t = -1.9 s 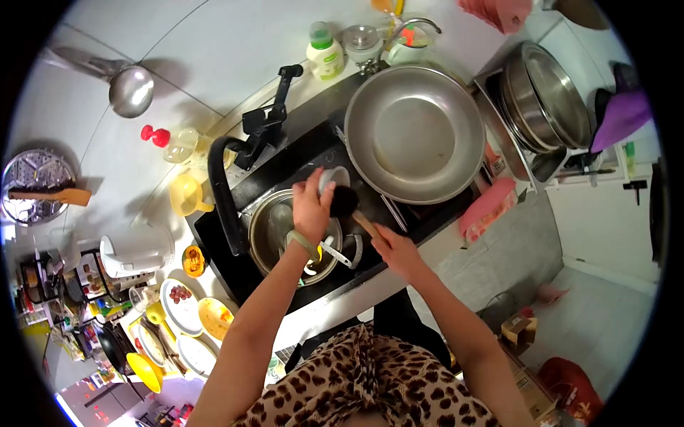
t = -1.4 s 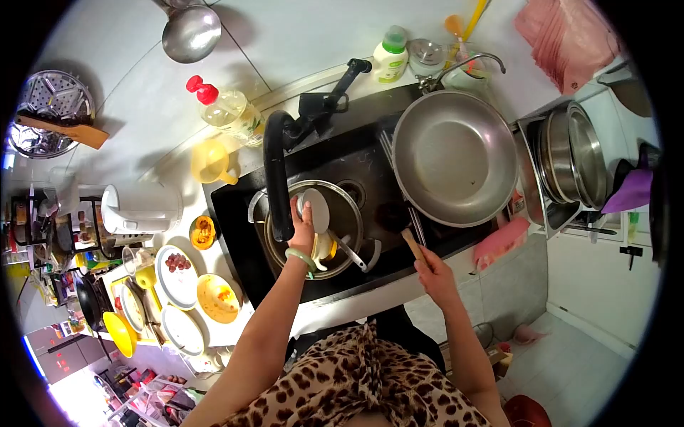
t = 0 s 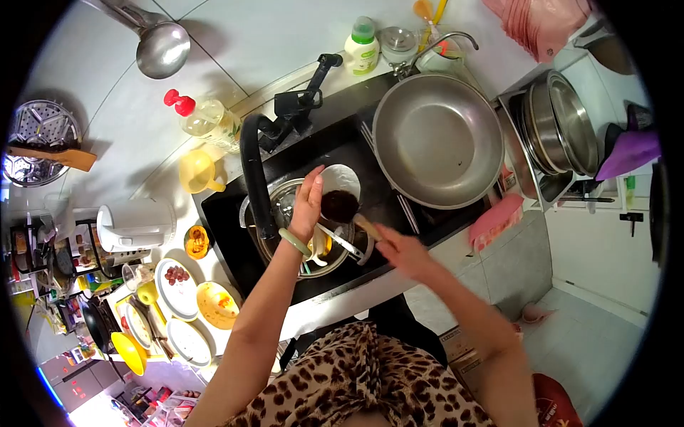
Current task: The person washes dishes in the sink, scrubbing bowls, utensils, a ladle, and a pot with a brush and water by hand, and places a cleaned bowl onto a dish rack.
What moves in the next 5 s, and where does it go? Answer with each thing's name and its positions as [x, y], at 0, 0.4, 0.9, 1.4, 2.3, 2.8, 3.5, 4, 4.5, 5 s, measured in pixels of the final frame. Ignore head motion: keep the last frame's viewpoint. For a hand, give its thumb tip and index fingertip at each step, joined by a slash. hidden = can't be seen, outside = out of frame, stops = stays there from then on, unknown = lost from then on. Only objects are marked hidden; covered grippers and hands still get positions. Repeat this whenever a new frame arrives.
small white ceramic bowl: [339, 187] [352, 197] [344, 186] [350, 189] [270, 218] [254, 242] [279, 225] [277, 226] [283, 216] [295, 232]
wooden-handled dish brush: [351, 213] [356, 200] [352, 219] [363, 213] [329, 229] [340, 239] stops
left hand: [317, 179]/[321, 170] [338, 170]/[349, 181] [335, 184]/[329, 170] [340, 191]/[330, 175] [249, 220]/[253, 206] [224, 250]/[244, 231] [251, 230]/[266, 213] [251, 231]/[263, 215] [276, 220]/[270, 211] [286, 234]/[285, 224]
right hand: [382, 243]/[380, 220] [409, 197]/[385, 190] [370, 252]/[357, 246] [388, 241]/[376, 237] [351, 242]/[351, 225] [325, 148]/[325, 147] [292, 83]/[305, 97] [297, 120]/[301, 126] [299, 243]/[291, 232] [314, 249]/[300, 241]

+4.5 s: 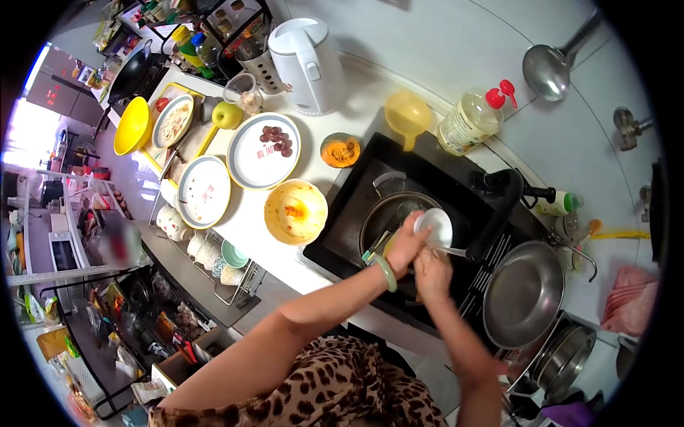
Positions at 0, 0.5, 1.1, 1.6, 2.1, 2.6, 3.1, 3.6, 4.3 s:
small white ceramic bowl: [433, 230] [419, 245] [427, 245] [446, 246] [404, 213] [426, 240] [435, 246] [441, 237] [433, 232]
wooden-handled dish brush: [423, 278] [423, 278] [423, 278] [423, 278] [429, 254] [428, 261] [443, 244] [447, 231] [431, 248]
left hand: [428, 227]/[424, 213] [415, 240]/[415, 229] [422, 220]/[428, 227] [438, 248]/[442, 245] [398, 216]/[400, 210] [420, 258]/[429, 243] [432, 248]/[439, 241] [431, 249]/[436, 238] [421, 249]/[427, 238]
right hand: [419, 257]/[422, 244] [415, 269]/[415, 254] [439, 239]/[435, 243] [515, 214]/[534, 196] [426, 270]/[434, 258] [427, 306]/[437, 280] [438, 289]/[450, 266] [447, 274]/[457, 251] [436, 291]/[443, 265]

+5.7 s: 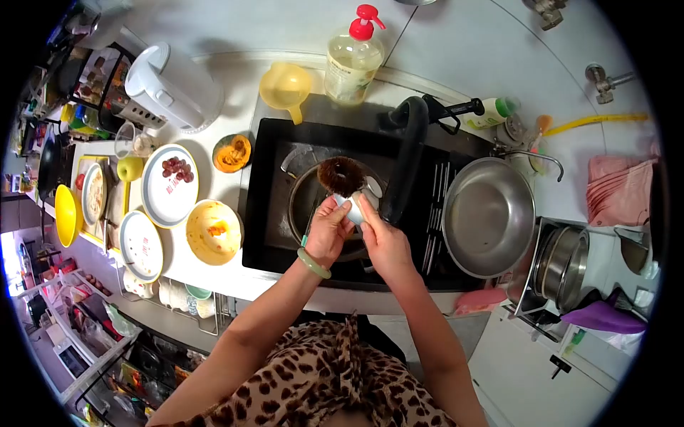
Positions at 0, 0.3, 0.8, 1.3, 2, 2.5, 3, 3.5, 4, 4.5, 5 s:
small white ceramic bowl: [357, 200] [348, 181] [355, 199] [341, 182] [343, 188] [355, 182] [344, 182] [345, 193] [376, 195] [372, 198] [360, 199]
wooden-handled dish brush: [347, 186] [393, 225] [386, 206] [373, 230] [373, 195] [352, 208] [361, 206] [373, 222] [363, 242] stops
left hand: [346, 202]/[347, 195] [328, 185]/[333, 178] [340, 198]/[346, 193] [324, 181]/[330, 177] [318, 189]/[323, 185] [333, 186]/[345, 181] [324, 190]/[334, 185] [319, 192]/[326, 188] [370, 211]/[375, 202] [367, 214]/[372, 206] [362, 210]/[365, 200]
right hand: [367, 231]/[366, 203] [397, 251]/[404, 227] [399, 240]/[402, 215] [386, 264]/[392, 240] [376, 235]/[383, 213] [361, 253]/[371, 226] [367, 249]/[377, 226] [377, 235]/[382, 223] [450, 105]/[447, 124] [447, 99]/[446, 118] [364, 186]/[365, 165]

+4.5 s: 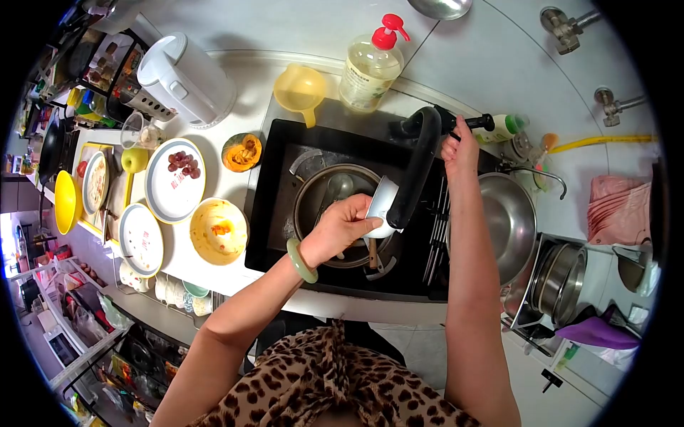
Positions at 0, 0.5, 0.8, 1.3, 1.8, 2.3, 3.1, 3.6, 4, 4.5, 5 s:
small white ceramic bowl: [384, 207] [371, 208] [368, 202] [359, 221] [377, 210] [366, 221] [370, 204] [374, 200] [372, 203] [367, 203] [390, 211]
left hand: [379, 223]/[383, 215] [373, 218]/[376, 209] [371, 228]/[372, 221] [366, 232]/[373, 223] [370, 238]/[376, 230] [365, 241]/[374, 230] [352, 210]/[346, 191] [370, 211]/[370, 192] [366, 213]/[365, 195] [361, 213]/[362, 196] [383, 205]/[380, 195]
right hand: [461, 114]/[459, 132] [376, 195]/[378, 174] [373, 195]/[377, 179] [358, 197]/[358, 180] [382, 175]/[362, 179] [372, 186]/[368, 177] [382, 198]/[374, 199] [360, 231]/[361, 221] [355, 235]/[355, 225] [372, 232]/[371, 225] [368, 230]/[368, 223]

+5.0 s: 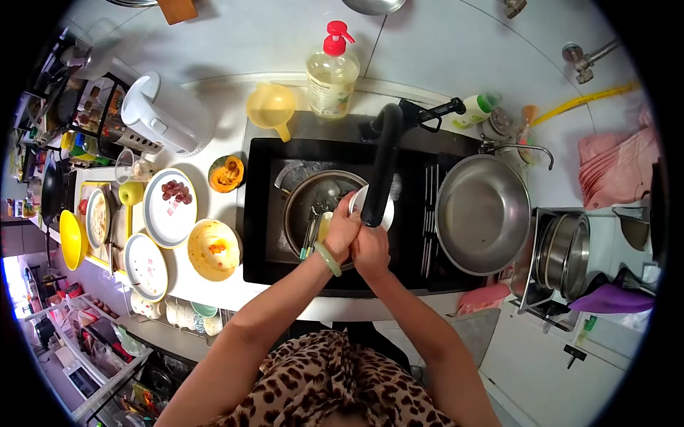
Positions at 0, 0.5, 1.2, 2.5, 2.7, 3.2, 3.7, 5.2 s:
small white ceramic bowl: [371, 209] [359, 202] [341, 274] [201, 278] [202, 276] hidden hidden hidden
wooden-handled dish brush: [360, 245] [360, 245] [360, 245] [360, 245] [360, 245] [360, 245] [360, 245] [355, 217]
left hand: [363, 205]/[360, 196] [360, 219]/[362, 179] [337, 287]/[344, 256] [205, 286]/[208, 283] [203, 277]/[206, 273] [200, 269]/[207, 262] [203, 259]/[208, 252] [314, 260]/[304, 243]
right hand: [352, 231]/[351, 224] [429, 186]/[424, 183] [428, 161]/[433, 124] [361, 317]/[357, 298] [357, 334]/[357, 317] [353, 344]/[356, 330] [343, 348]/[345, 336] [361, 256]/[368, 236]

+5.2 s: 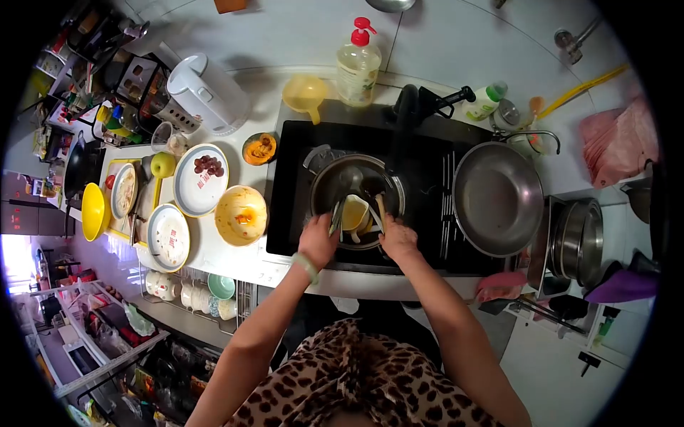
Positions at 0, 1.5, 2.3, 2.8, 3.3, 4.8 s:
wooden-handled dish brush: [377, 197] [367, 197] [367, 181] [354, 189] [358, 187] [365, 186]
bunch of chopsticks: [336, 217] [340, 202] [340, 192] [337, 202] [337, 195] [338, 203]
left hand: [337, 231]/[329, 215] [345, 210]/[342, 202] [348, 197]/[345, 194] [345, 205]/[340, 202] [341, 203]/[340, 191] [345, 201]/[344, 200]
right hand: [382, 235]/[389, 216] [394, 220]/[388, 206] [391, 199]/[383, 192] [380, 207]/[378, 199] [381, 209]/[378, 200] [390, 203]/[388, 202]

